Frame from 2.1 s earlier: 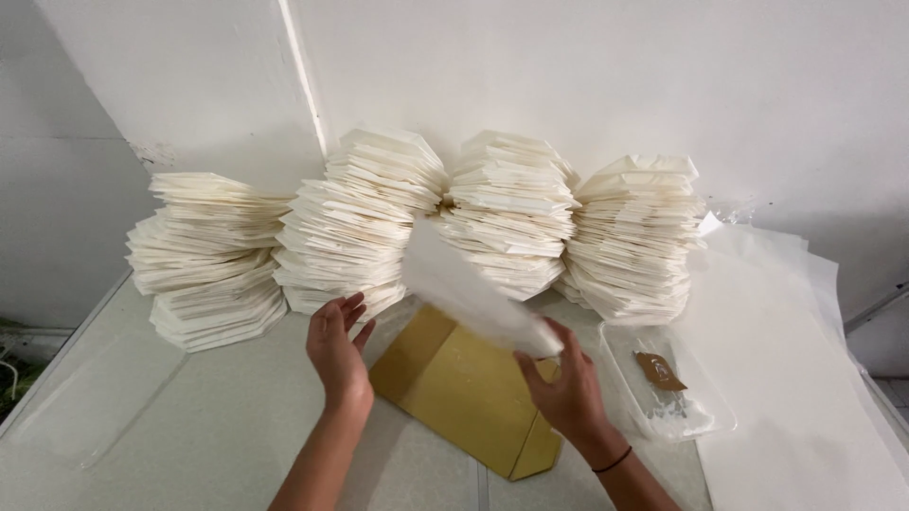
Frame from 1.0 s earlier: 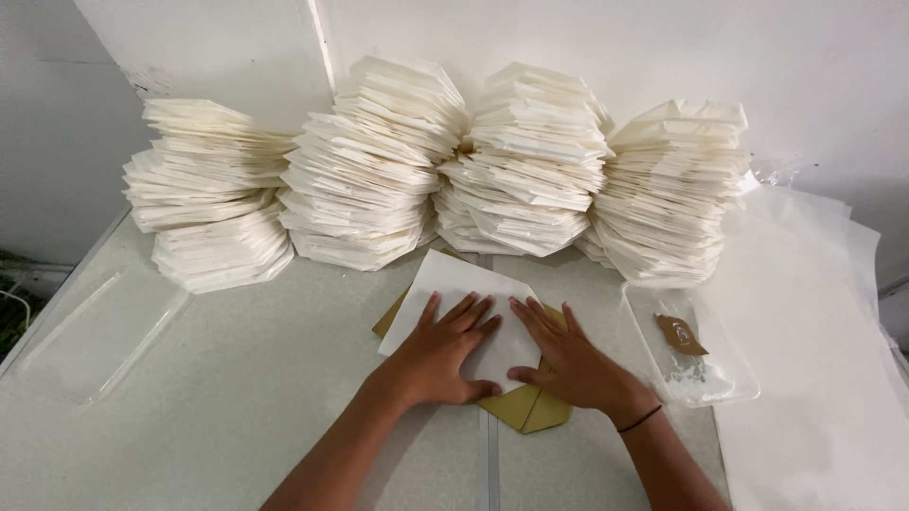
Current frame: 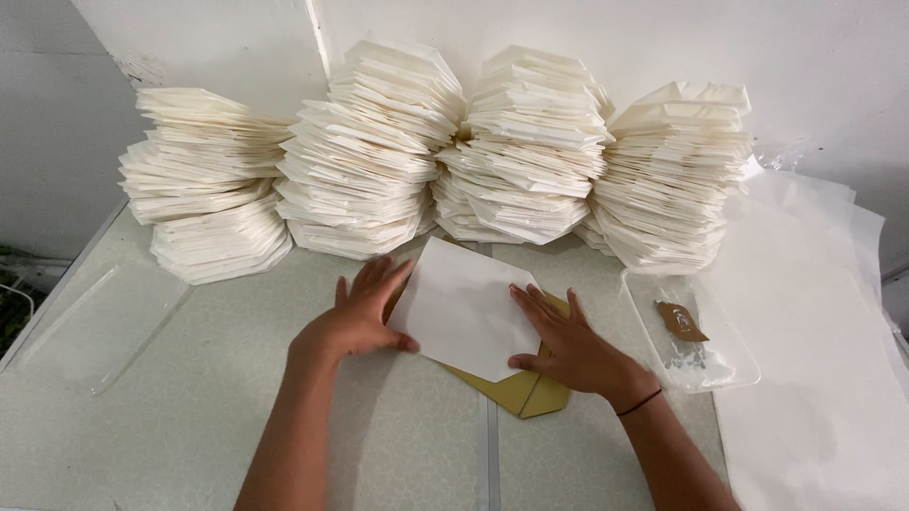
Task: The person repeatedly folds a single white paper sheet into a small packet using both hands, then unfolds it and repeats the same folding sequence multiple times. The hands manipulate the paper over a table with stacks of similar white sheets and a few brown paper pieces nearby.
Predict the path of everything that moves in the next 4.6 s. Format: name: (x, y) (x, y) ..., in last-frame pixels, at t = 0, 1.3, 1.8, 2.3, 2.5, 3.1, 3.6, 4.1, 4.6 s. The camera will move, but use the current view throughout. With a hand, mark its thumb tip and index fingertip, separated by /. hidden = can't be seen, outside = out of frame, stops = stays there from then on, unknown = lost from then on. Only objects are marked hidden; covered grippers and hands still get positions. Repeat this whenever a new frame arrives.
folded white paper packet: (467, 308) (487, 314) (469, 318) (467, 318) (465, 319) (450, 320) stops
brown cardboard template: (474, 335) (488, 341) (491, 348) (489, 348) (487, 348) (475, 351) stops
left hand: (420, 354)/(410, 261) (413, 348)/(413, 278) (505, 374)/(503, 305) (500, 383)/(498, 302) (499, 382)/(500, 307) (512, 376)/(521, 328) stops
right hand: (506, 360)/(507, 288) (521, 374)/(527, 289) (498, 383)/(507, 295) (527, 371)/(528, 281) (529, 370)/(527, 280) (515, 366)/(516, 276) (535, 329)/(550, 256) (542, 315)/(552, 245) (513, 389)/(528, 266)

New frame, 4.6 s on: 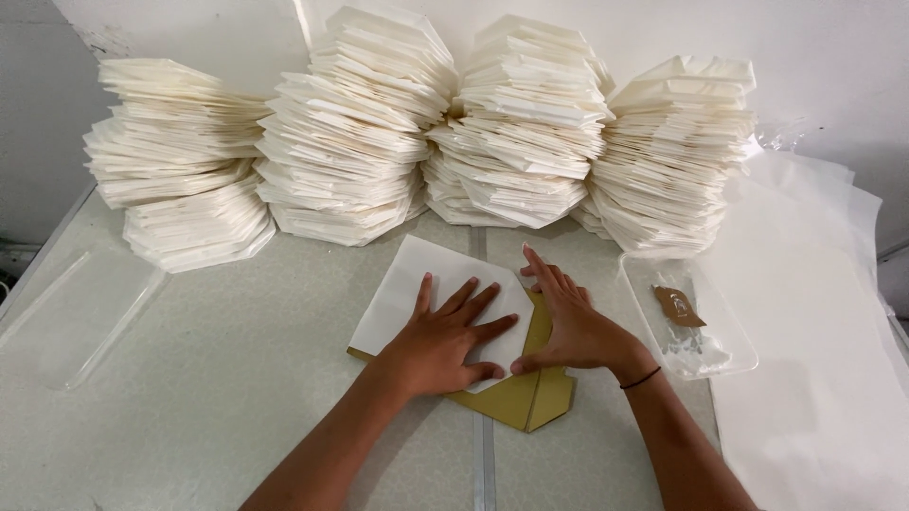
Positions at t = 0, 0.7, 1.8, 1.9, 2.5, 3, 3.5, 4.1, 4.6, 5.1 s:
folded white paper packet: (442, 312) (440, 310) (441, 298) (440, 299) (441, 302) (443, 316) (440, 321) (439, 322) (437, 326) (423, 327)
brown cardboard template: (466, 345) (465, 346) (462, 356) (462, 356) (461, 360) (453, 371) (458, 363) (455, 364) (458, 364) (464, 341)
left hand: (507, 371)/(516, 320) (504, 372)/(515, 322) (488, 369)/(508, 343) (494, 369)/(505, 345) (492, 375)/(494, 362) (484, 396)/(496, 328) (476, 395)/(489, 343) (471, 406)/(494, 330) (458, 415)/(480, 344) (461, 405)/(480, 320)
right hand: (510, 378)/(525, 252) (529, 313)/(548, 228) (509, 359)/(508, 271) (509, 359)/(510, 268) (522, 318)/(518, 255) (519, 373)/(523, 262) (496, 371)/(514, 263) (495, 343)/(523, 252) (508, 313)/(529, 249) (517, 317)/(521, 263)

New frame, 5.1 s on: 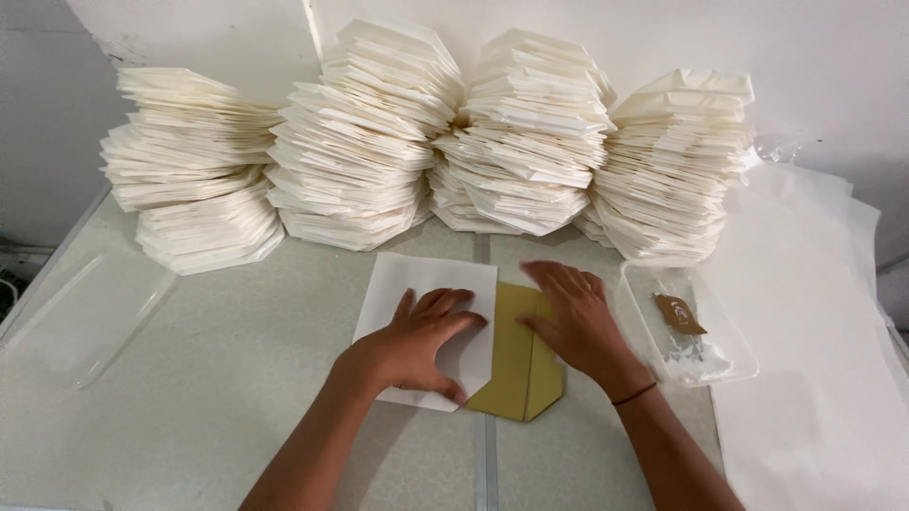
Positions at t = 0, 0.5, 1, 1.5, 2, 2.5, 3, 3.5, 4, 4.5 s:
folded white paper packet: (426, 331) (417, 326) (416, 328) (416, 330) (418, 332) (414, 345) stops
left hand: (463, 407)/(482, 325) (468, 398)/(476, 313) (466, 398)/(476, 313) (466, 402)/(473, 322) (464, 408)/(470, 335) (465, 381)/(477, 333) stops
right hand: (518, 322)/(522, 269) (487, 383)/(482, 361) (487, 338)/(473, 282) (484, 325)/(481, 273) (485, 326)/(482, 270) (481, 325)/(489, 261) (480, 327)/(486, 262) (482, 329)/(487, 268) (481, 331)/(489, 266) (476, 340)/(481, 276)

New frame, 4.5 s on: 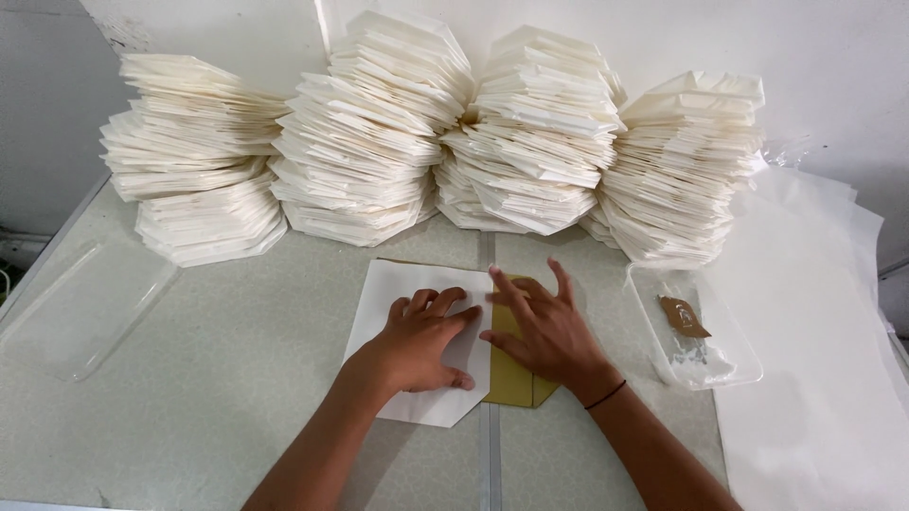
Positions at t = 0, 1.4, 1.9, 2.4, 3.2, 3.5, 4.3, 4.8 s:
folded white paper packet: (419, 342) (488, 328) (508, 326) (508, 330) (497, 337) (491, 341) (465, 303) (492, 292)
left hand: (471, 383)/(480, 315) (469, 343)/(468, 287) (459, 335)/(443, 289) (454, 309)/(450, 275) (453, 276)/(442, 247) (445, 276)/(440, 266) (394, 243)/(389, 235) (465, 299)/(456, 272)
right hand: (482, 336)/(488, 271) (498, 331)/(491, 285) (479, 350)/(471, 298) (475, 361)/(463, 310) (469, 373)/(455, 318) (465, 409)/(452, 327) (492, 347)/(479, 342) (564, 306)/(602, 288)

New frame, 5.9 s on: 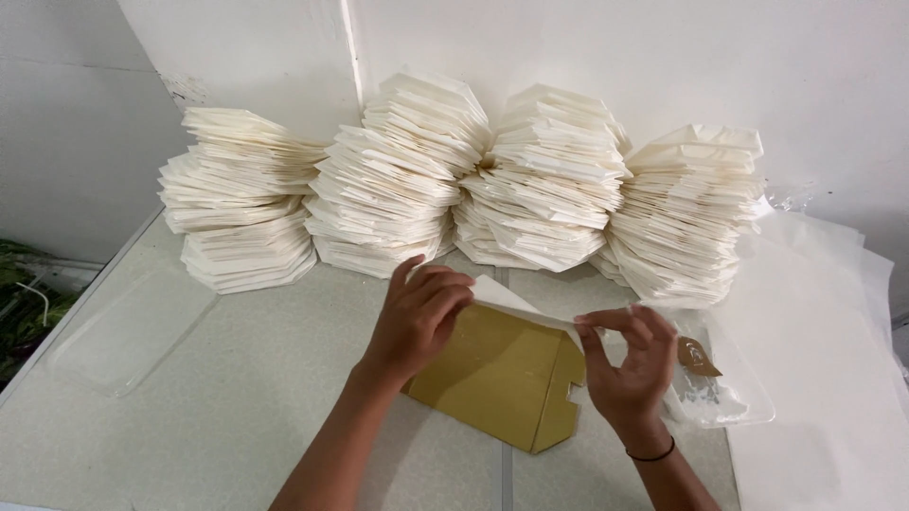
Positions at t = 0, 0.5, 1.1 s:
folded white paper packet: (508, 301) (569, 271) (519, 257)
left hand: (469, 300)/(467, 303) (432, 272)/(448, 275) (486, 316)/(475, 277)
right hand: (580, 324)/(627, 310) (672, 300)/(708, 294) (582, 320)/(603, 294)

